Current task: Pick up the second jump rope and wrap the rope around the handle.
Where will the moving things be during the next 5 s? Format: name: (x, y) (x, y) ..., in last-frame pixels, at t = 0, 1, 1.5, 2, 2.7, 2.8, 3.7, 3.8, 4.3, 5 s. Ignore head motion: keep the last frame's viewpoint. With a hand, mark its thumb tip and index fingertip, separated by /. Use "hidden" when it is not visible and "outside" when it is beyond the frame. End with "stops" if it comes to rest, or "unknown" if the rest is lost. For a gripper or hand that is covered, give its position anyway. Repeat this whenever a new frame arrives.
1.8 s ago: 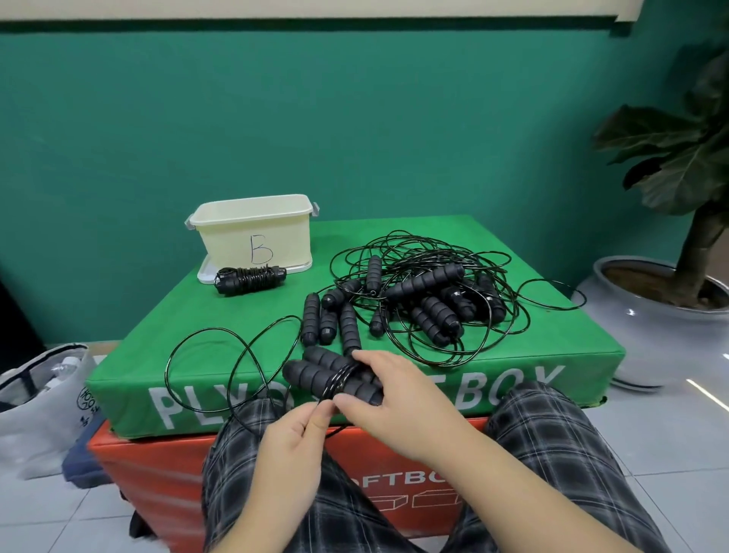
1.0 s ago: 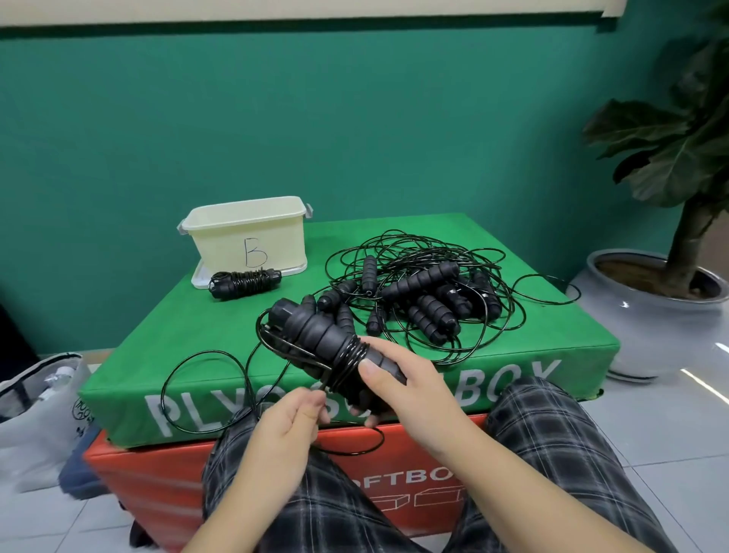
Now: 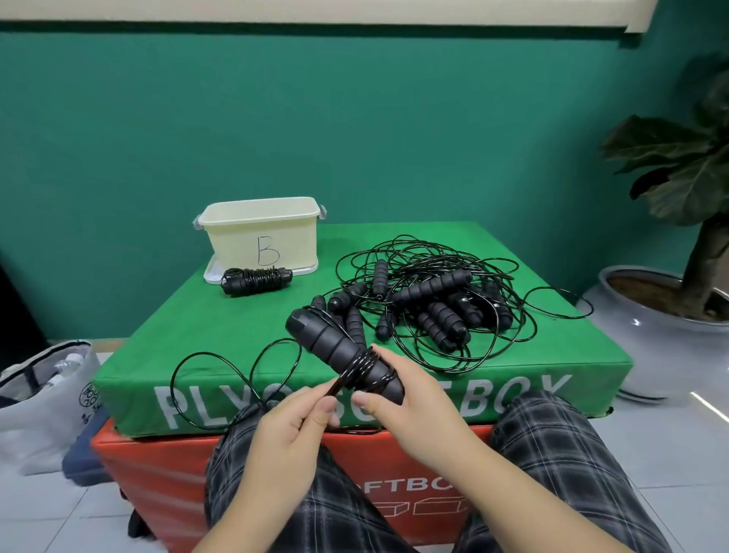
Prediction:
black jump rope with foam handles: (351, 360) (341, 370) (357, 357) (341, 370) (351, 368) (353, 367) (339, 373) (337, 379) (332, 383) (346, 376)
left hand: (341, 386)/(356, 382) (322, 395)/(295, 400) (323, 393)/(315, 390) (339, 384)/(312, 365) (327, 397)/(310, 399) (331, 398)/(316, 398) (339, 393)/(308, 371) (342, 401)/(320, 373) (322, 382)/(306, 358) (328, 394)/(307, 356)
right hand: (348, 390)/(365, 336) (331, 413)/(343, 330) (358, 377)/(363, 343) (357, 373)/(344, 347) (332, 420)/(367, 322) (343, 401)/(364, 317) (349, 391)/(342, 352) (356, 386)/(342, 356) (337, 438)/(319, 356) (332, 415)/(345, 342)

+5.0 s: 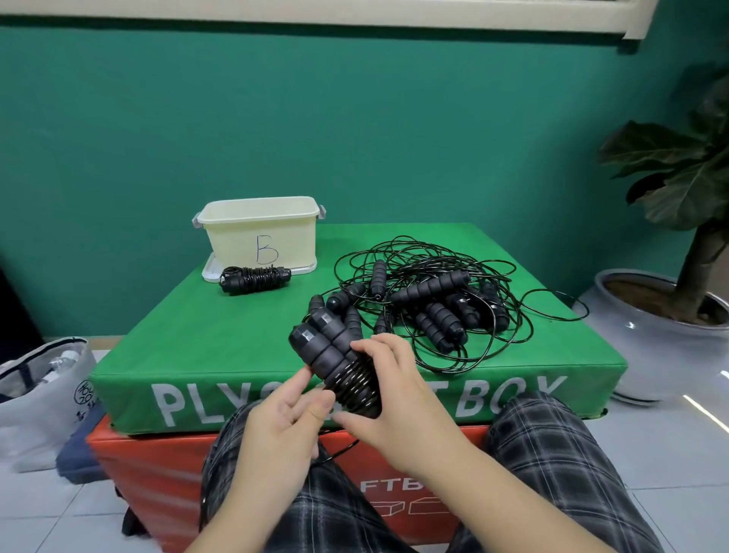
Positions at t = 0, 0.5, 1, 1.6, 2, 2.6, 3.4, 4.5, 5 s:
black jump rope with foam handles: (345, 374) (364, 356) (344, 373) (339, 375) (346, 377) (358, 368) (350, 376) (342, 379) (341, 378)
left hand: (327, 393)/(306, 354) (324, 384)/(332, 350) (331, 373)/(314, 347) (319, 387)/(307, 359) (327, 397)/(312, 356) (327, 391)/(328, 399) (329, 394)/(351, 390) (314, 391)/(320, 414) (317, 388)/(314, 426)
right hand: (331, 413)/(344, 340) (354, 373)/(361, 326) (354, 372)/(340, 353) (329, 411)/(320, 340) (335, 416)/(348, 322) (350, 400)/(365, 337) (339, 401)/(352, 333) (347, 402)/(343, 360) (336, 391)/(339, 342)

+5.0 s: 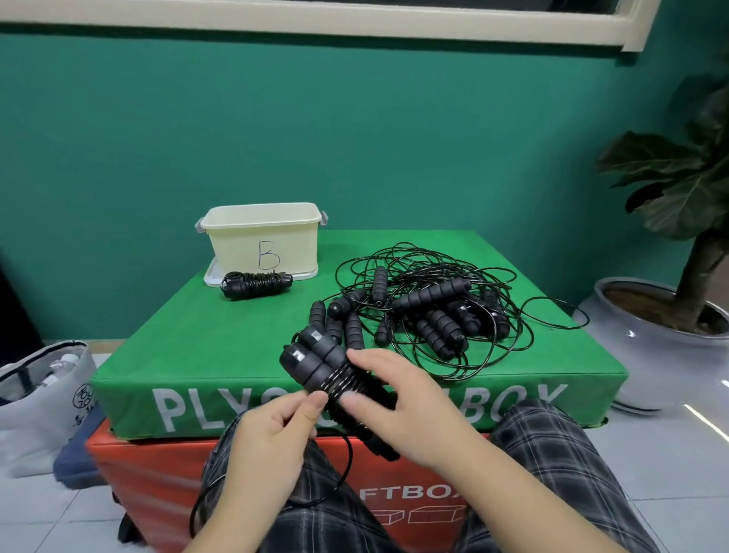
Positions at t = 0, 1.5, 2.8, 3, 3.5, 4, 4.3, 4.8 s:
black jump rope with foam handles: (343, 385) (340, 389) (404, 350) (407, 350) (410, 351) (445, 331) (476, 312) (450, 322)
left hand: (319, 395)/(316, 433) (315, 400)/(341, 389) (317, 410)/(328, 390) (309, 403)/(327, 396) (311, 398)/(317, 405) (230, 395)/(242, 406) (227, 410)/(241, 414) (312, 413)/(280, 410)
right hand: (338, 398)/(341, 349) (340, 411)/(335, 355) (394, 384)/(397, 320) (396, 380)/(400, 319) (398, 380)/(400, 318) (429, 356)/(442, 301) (455, 332)/(479, 282) (434, 349)/(451, 288)

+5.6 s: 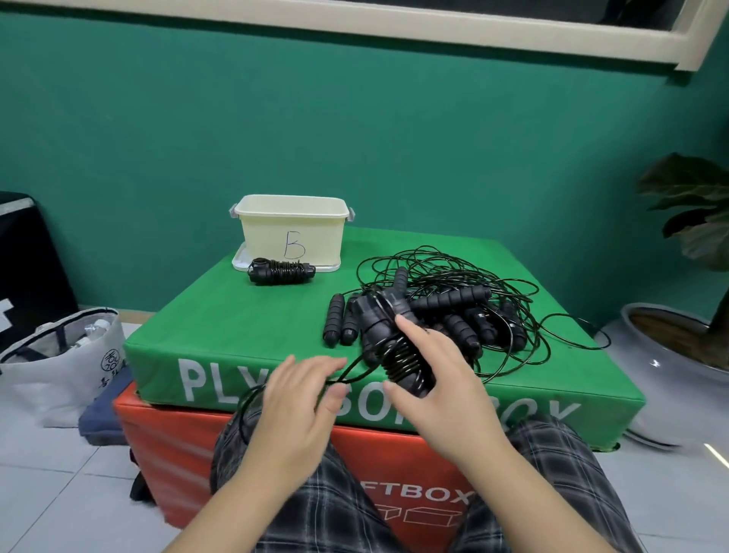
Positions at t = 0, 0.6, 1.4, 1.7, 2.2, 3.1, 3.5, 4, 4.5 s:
black jump rope with foam handles: (398, 351) (380, 356) (355, 364) (349, 358) (352, 365) (354, 369) (377, 359) (373, 374) (366, 375)
left hand: (348, 382)/(352, 360) (340, 371)/(340, 395) (321, 371)/(344, 358) (320, 353)/(344, 366) (324, 365)/(335, 369) (331, 363)/(315, 409) (348, 374)/(368, 393) (331, 363)/(340, 363) (331, 367)/(347, 383)
right hand: (380, 381)/(390, 315) (369, 393)/(395, 311) (364, 404)/(357, 352) (362, 368)/(353, 324) (334, 400)/(345, 314) (355, 381)/(349, 332) (355, 385)/(377, 321) (375, 375)/(366, 333) (381, 358)/(366, 329)

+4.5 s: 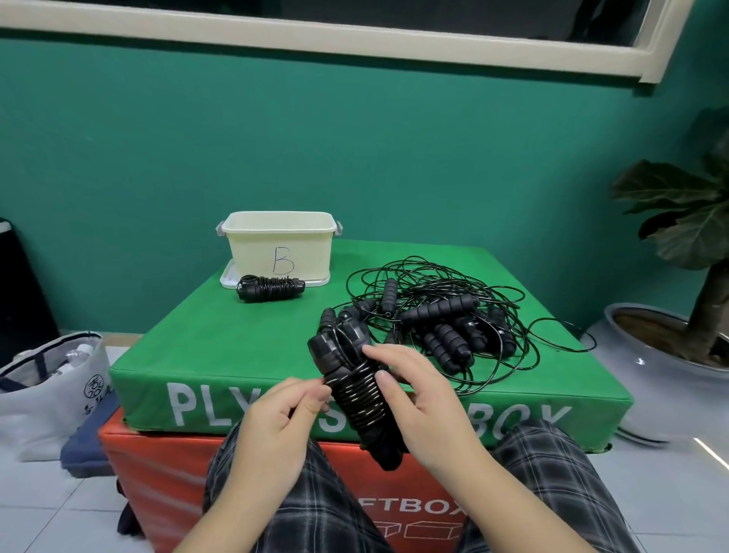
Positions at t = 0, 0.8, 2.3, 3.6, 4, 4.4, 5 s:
black jump rope with foam handles: (360, 391) (382, 375) (377, 384) (343, 431) (335, 447) (324, 436) (336, 447)
left hand: (325, 386)/(341, 401) (352, 399)/(360, 408) (348, 398)/(368, 421) (374, 426)/(348, 377) (352, 394)/(347, 388) (341, 386)/(341, 377) (357, 403)/(340, 378)
right hand: (374, 373)/(357, 345) (362, 397)/(385, 348) (352, 404)/(379, 330) (355, 394)/(341, 367) (362, 386)/(351, 377) (379, 366)/(375, 397) (354, 382)/(371, 388)

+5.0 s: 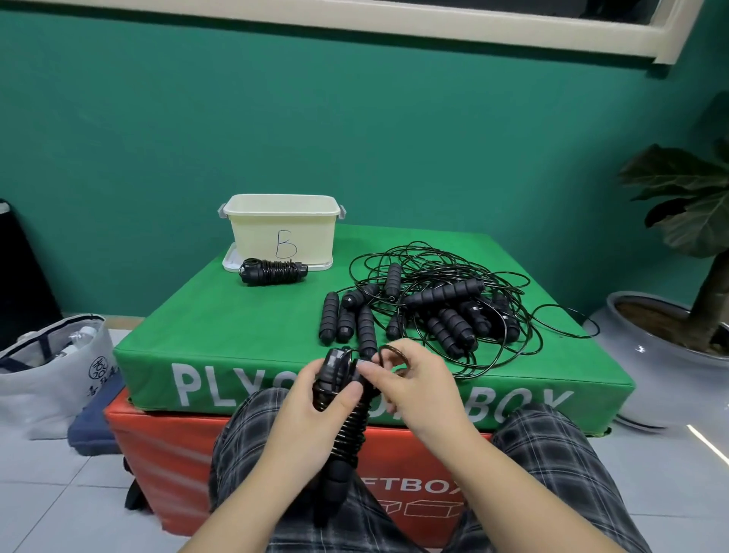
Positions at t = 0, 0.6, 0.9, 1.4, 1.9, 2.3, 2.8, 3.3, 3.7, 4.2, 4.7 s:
black jump rope with foam handles: (343, 426) (324, 412) (330, 419) (337, 418) (337, 419) (347, 426) (340, 422) (342, 420) (338, 417) (338, 415) (329, 414)
left hand: (363, 384)/(346, 359) (338, 359)/(327, 344) (346, 358)/(334, 348) (345, 369)/(345, 357) (348, 362)/(340, 354) (359, 370)/(350, 350) (350, 365)/(335, 344) (353, 365)/(335, 340) (350, 361)/(330, 338) (352, 373)/(324, 343) (303, 353)/(319, 334)
right hand: (360, 364)/(377, 369) (359, 383)/(351, 348) (368, 374)/(355, 315) (381, 346)/(374, 363) (376, 367)/(371, 303) (378, 346)/(352, 334) (362, 356)/(359, 333) (357, 358)/(354, 351) (359, 357)/(367, 353) (362, 369)/(368, 373) (350, 367)/(357, 377)

